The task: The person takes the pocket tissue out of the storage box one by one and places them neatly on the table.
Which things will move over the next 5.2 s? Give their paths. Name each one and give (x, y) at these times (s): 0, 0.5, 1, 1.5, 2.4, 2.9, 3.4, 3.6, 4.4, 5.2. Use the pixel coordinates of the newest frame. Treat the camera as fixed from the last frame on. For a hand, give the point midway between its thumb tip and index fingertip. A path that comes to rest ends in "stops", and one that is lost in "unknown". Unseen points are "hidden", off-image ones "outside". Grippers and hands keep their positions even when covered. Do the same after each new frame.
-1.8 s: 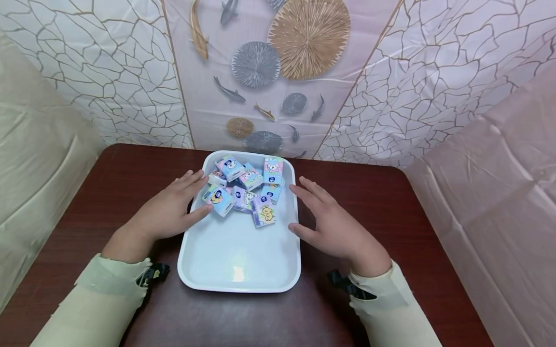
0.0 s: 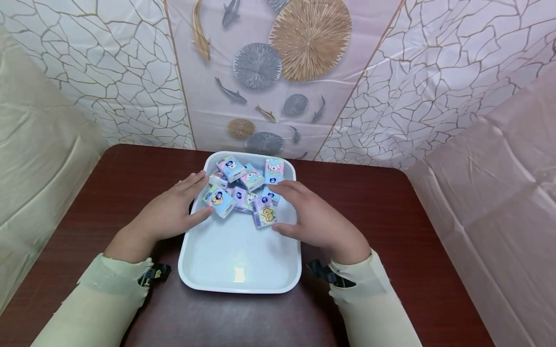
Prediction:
right hand: (277, 208) (271, 206) (269, 207) (266, 207) (265, 209) (266, 210) (266, 209) (265, 208) (267, 207) (275, 207)

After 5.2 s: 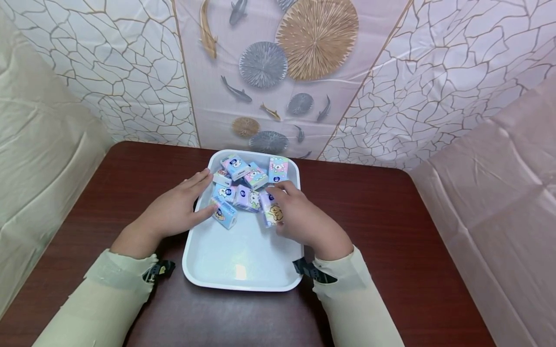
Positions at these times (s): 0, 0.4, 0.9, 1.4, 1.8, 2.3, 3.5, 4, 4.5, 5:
purple pocket tissue pack with yellow cartoon: (272, 209) (279, 211) (291, 209) (303, 210) (309, 210) (314, 209) (312, 213) stops
right hand: (279, 206) (286, 206) (298, 206) (309, 206) (316, 205) (320, 204) (317, 209) stops

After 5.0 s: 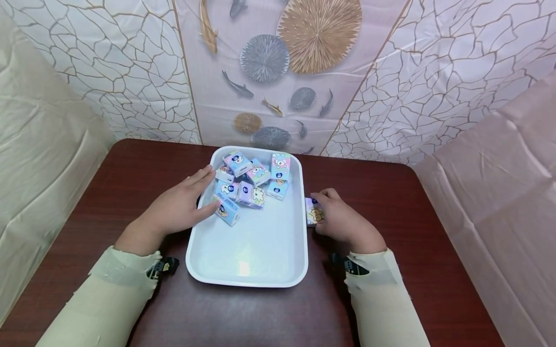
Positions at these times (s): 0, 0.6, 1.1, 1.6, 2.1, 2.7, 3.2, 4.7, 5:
right hand: (319, 208) (318, 209) (319, 209) (318, 210) (317, 209) (317, 208) (319, 203) (296, 208) (290, 213)

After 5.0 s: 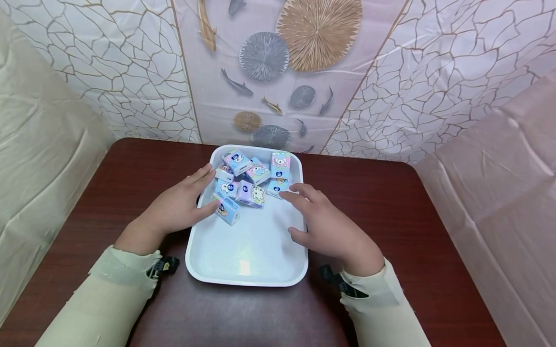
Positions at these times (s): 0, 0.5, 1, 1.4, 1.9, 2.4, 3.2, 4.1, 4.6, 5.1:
right hand: (289, 212) (281, 217) (271, 218) (264, 218) (253, 214) (243, 213) (237, 210) (226, 199) stops

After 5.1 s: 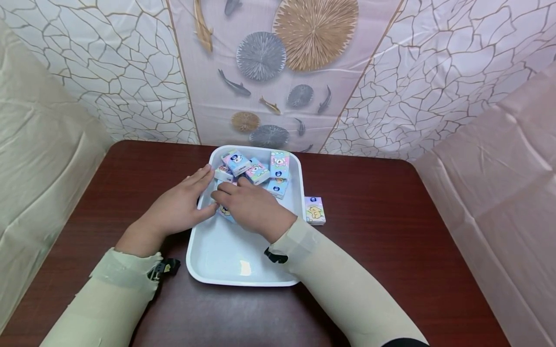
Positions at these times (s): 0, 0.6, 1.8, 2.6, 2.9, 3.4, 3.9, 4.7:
blue pocket tissue pack with yellow cartoon: (227, 210) (229, 210) (240, 206) (255, 202) (263, 202) (281, 202) (297, 201) (316, 196)
right hand: (227, 199) (231, 198) (248, 198) (264, 201) (271, 201) (288, 200) (304, 199) (322, 197)

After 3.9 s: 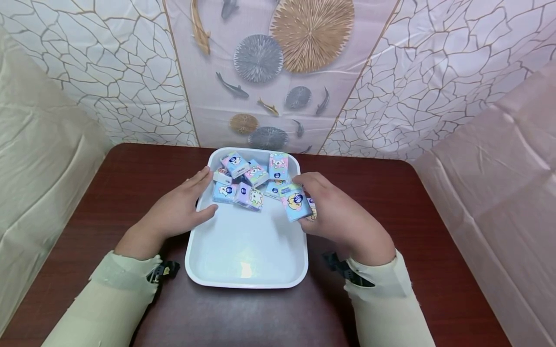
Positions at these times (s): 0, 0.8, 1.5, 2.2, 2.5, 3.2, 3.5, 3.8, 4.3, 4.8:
blue pocket tissue pack with yellow cartoon: (295, 202) (314, 197) (325, 199) (330, 203) (333, 205) (334, 209) stops
right hand: (302, 201) (321, 198) (333, 199) (337, 202) (339, 204) (340, 209) stops

